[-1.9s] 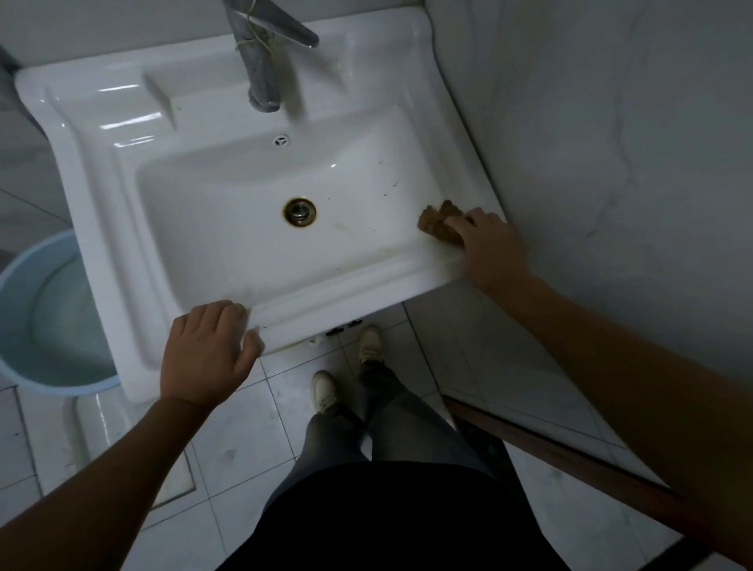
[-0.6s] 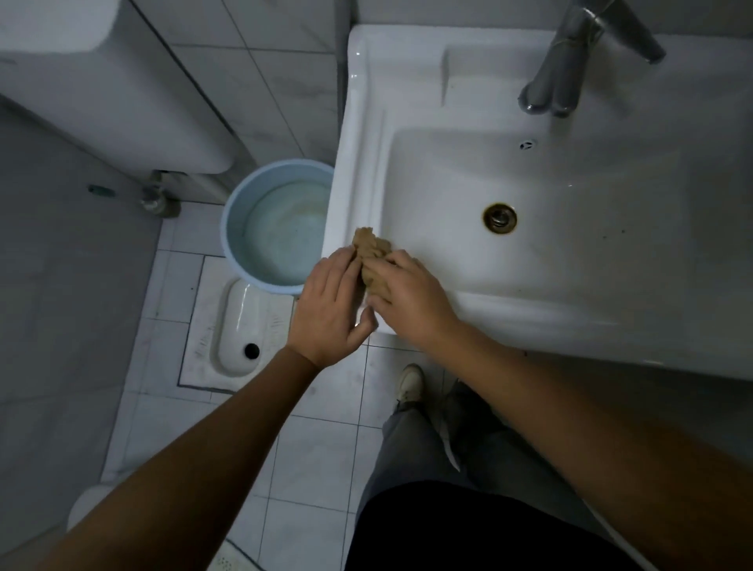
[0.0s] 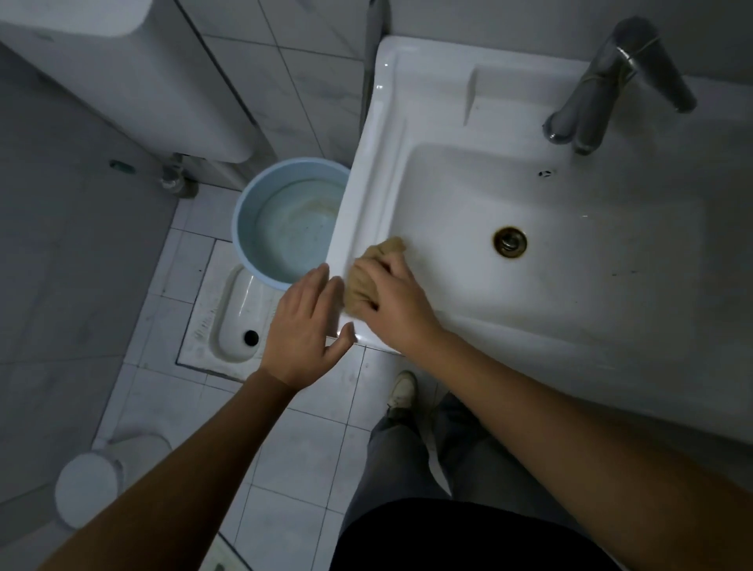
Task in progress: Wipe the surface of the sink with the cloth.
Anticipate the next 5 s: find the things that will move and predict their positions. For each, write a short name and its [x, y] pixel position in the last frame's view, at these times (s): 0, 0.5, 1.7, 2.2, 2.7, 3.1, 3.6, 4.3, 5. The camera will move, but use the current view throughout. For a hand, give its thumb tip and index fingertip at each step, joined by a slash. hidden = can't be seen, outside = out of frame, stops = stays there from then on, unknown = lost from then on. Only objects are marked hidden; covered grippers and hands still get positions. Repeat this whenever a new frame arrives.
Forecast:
brown cloth: [372, 272] [525, 298] [678, 351] [536, 324] [474, 179] [478, 112] [473, 288] [441, 253] [398, 183]
left hand: [351, 322]/[332, 279] [432, 329]/[414, 295] [449, 357]/[430, 328] [406, 311]/[390, 278] [384, 226]/[379, 193] [382, 220]/[380, 193] [378, 224]/[378, 200] [372, 263]/[369, 239] [376, 278]/[369, 250]
right hand: [357, 301]/[358, 264] [521, 315]/[519, 294] [669, 373]/[678, 346] [538, 347]/[536, 312] [471, 202]/[479, 165] [468, 132]/[485, 106] [472, 302]/[464, 280] [435, 263]/[445, 233] [390, 195]/[403, 162]

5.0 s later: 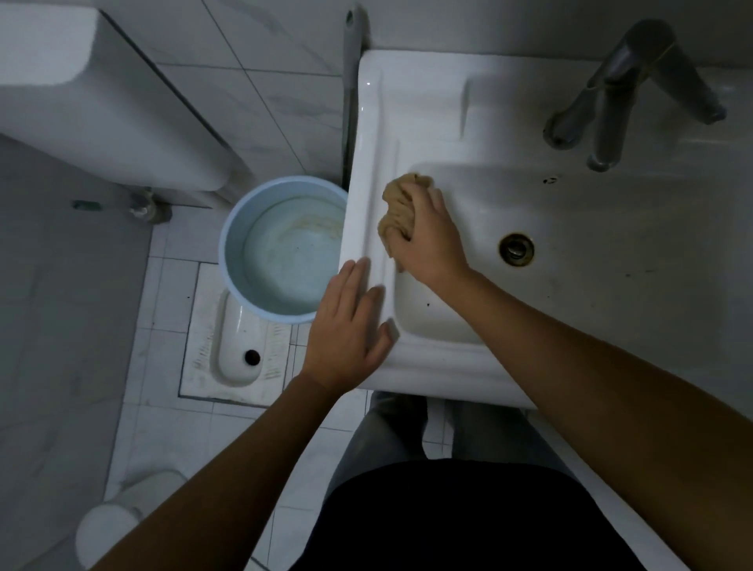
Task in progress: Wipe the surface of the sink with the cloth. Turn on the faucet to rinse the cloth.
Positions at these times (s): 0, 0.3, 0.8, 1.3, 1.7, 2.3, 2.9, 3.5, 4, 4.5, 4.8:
brown cloth: [400, 212] [398, 249] [548, 303] [653, 278] [631, 265] [632, 260] [577, 252] [547, 195] [539, 202] [546, 221] [555, 215]
left hand: [390, 318]/[378, 288] [385, 319]/[376, 286] [436, 313]/[406, 289] [668, 137]/[650, 81] [691, 114]/[667, 55] [698, 94]/[657, 56] [530, 203]/[522, 213] [545, 189]/[549, 194] [513, 193]/[517, 199] [537, 193]/[532, 167] [532, 192]/[515, 191]
right hand: [394, 227]/[402, 188] [391, 276]/[402, 241] [547, 318]/[539, 288] [644, 291]/[647, 267] [622, 272]/[627, 255] [624, 269]/[634, 250] [583, 272]/[584, 246] [559, 186]/[554, 182] [567, 207]/[580, 205] [557, 216]/[559, 228] [580, 184]/[577, 178]

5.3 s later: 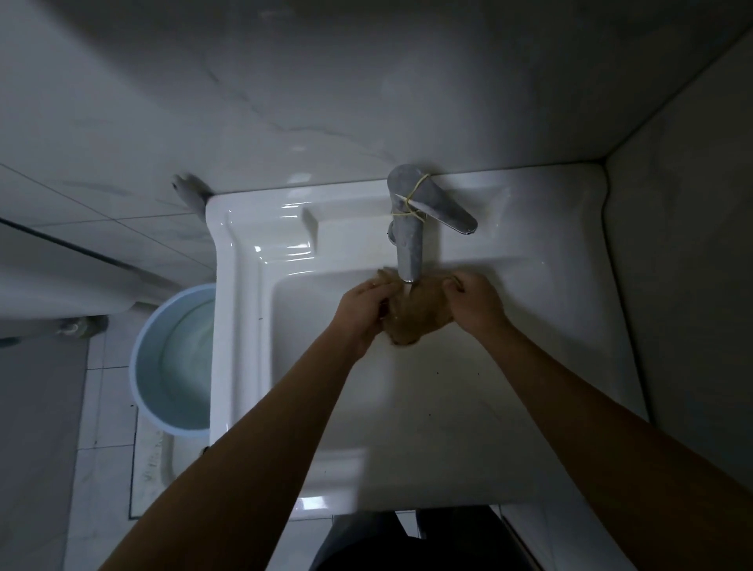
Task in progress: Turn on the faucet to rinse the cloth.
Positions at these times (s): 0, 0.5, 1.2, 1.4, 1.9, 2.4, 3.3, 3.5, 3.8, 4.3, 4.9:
brown cloth: [414, 308] [399, 308] [409, 310] [405, 311] [399, 316] [399, 312] [407, 312] [404, 316] [402, 316] [396, 308] [405, 304]
left hand: [397, 289]/[402, 290] [383, 279]/[399, 292] [385, 289]/[388, 287] [384, 277]/[393, 286] [386, 271]/[394, 286] [400, 315]/[407, 299] [390, 277]/[397, 303] [386, 283]/[395, 319] [385, 278]/[393, 313] [381, 311]/[394, 297] [386, 316]/[394, 295]
right hand: [447, 282]/[442, 291] [408, 280]/[395, 276] [423, 291]/[418, 284] [413, 290]/[397, 287] [407, 292]/[402, 298] [413, 302]/[409, 281] [416, 279]/[402, 295] [415, 287]/[402, 309] [414, 285]/[409, 303] [406, 297]/[410, 295] [422, 288]/[417, 299]

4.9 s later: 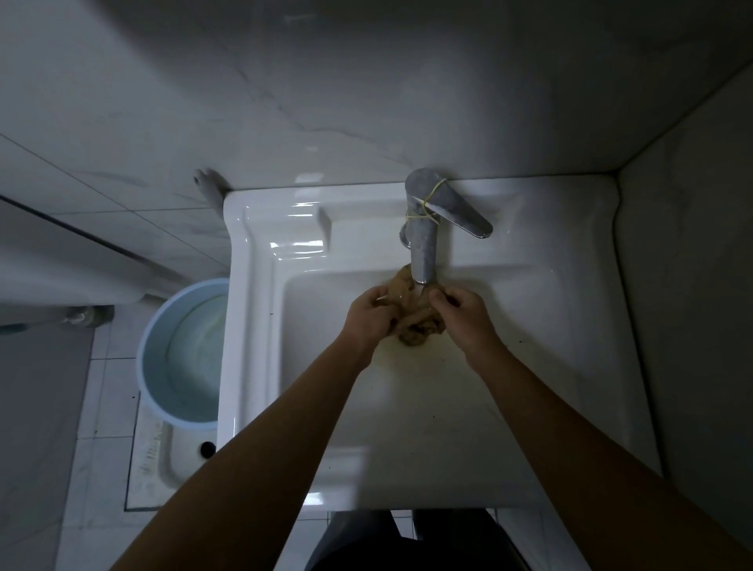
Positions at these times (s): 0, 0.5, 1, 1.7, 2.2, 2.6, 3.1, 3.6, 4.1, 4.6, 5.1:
brown cloth: [414, 306] [441, 306] [418, 314] [400, 323] [399, 321] [394, 318] [413, 318] [407, 313] [407, 313] [415, 316] [406, 316]
left hand: [396, 317]/[404, 297] [420, 277]/[436, 279] [407, 300]/[410, 299] [388, 305]/[396, 302] [386, 296]/[393, 296] [373, 300]/[378, 289] [403, 285]/[413, 297] [398, 274]/[398, 292] [392, 276]/[401, 279] [401, 276]/[415, 305] [398, 271]/[404, 302]
right hand: [432, 291]/[427, 301] [452, 302]/[448, 291] [428, 308]/[436, 312] [414, 301]/[424, 298] [423, 304]/[425, 294] [410, 307]/[414, 311] [423, 287]/[419, 281] [417, 303]/[409, 297] [418, 308]/[413, 298] [424, 283]/[407, 295] [406, 278]/[407, 291]

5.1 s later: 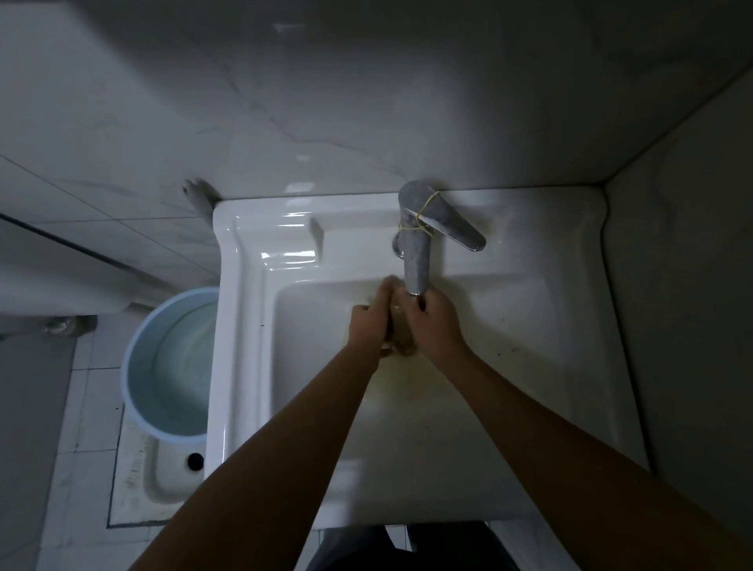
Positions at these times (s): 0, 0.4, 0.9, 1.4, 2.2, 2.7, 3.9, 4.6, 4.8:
brown cloth: [400, 326] [403, 315] [401, 320] [407, 316] [409, 330] [407, 329] [414, 314] [411, 324] [406, 325]
left hand: [391, 281]/[397, 311] [405, 311]/[411, 295] [381, 328]/[391, 310] [394, 303]/[401, 299] [377, 310]/[377, 310] [404, 307]/[422, 300] [381, 304]/[404, 301] [399, 295]/[408, 310] [403, 290]/[418, 303]
right hand: [399, 288]/[400, 301] [410, 302]/[408, 302] [433, 310]/[426, 311] [433, 316]/[425, 309] [425, 302]/[408, 305] [426, 318]/[415, 293] [443, 293]/[430, 290] [433, 303]/[424, 299] [419, 296]/[405, 297]

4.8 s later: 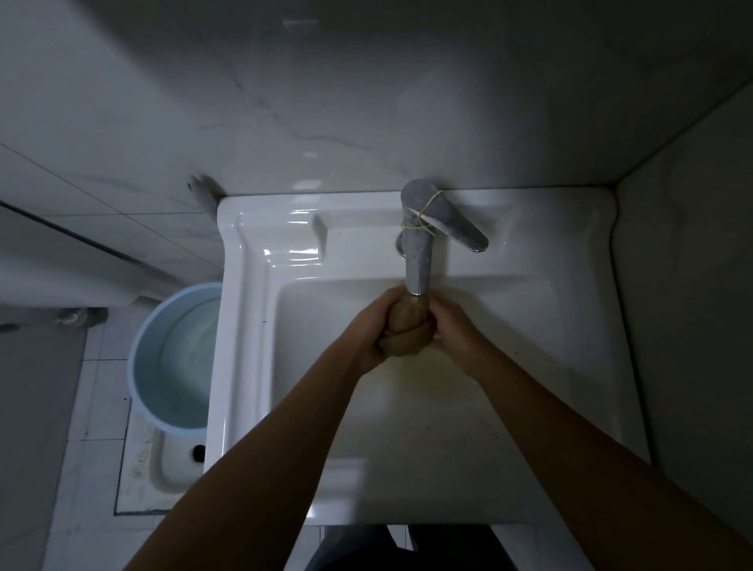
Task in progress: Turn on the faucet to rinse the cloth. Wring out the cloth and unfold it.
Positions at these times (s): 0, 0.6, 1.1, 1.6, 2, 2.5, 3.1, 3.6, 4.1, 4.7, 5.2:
brown cloth: [407, 325] [411, 326] [417, 324] [410, 329] [400, 318] [408, 325] [371, 345] [357, 363] [409, 409] [402, 394] [384, 374]
chrome faucet lever handle: [452, 220] [452, 220] [452, 220] [452, 220] [452, 220] [452, 220] [452, 220] [453, 231] [458, 238] stops
left hand: [404, 290]/[419, 303] [395, 303]/[402, 301] [411, 341]/[409, 292] [406, 342]/[403, 343] [395, 324]/[395, 308] [395, 282]/[405, 309] [345, 324]/[364, 339] [329, 349]/[349, 357] [420, 359]/[397, 389] [384, 403]/[398, 371] [371, 380]/[356, 380]
right hand: [420, 296]/[406, 297] [425, 292]/[413, 302] [415, 292]/[407, 308] [423, 295]/[422, 318] [402, 308]/[412, 320] [403, 303]/[404, 317] [462, 268]/[457, 271] [477, 249]/[458, 286] [383, 450]/[385, 458] [389, 459]/[414, 464] [388, 381]/[404, 375]

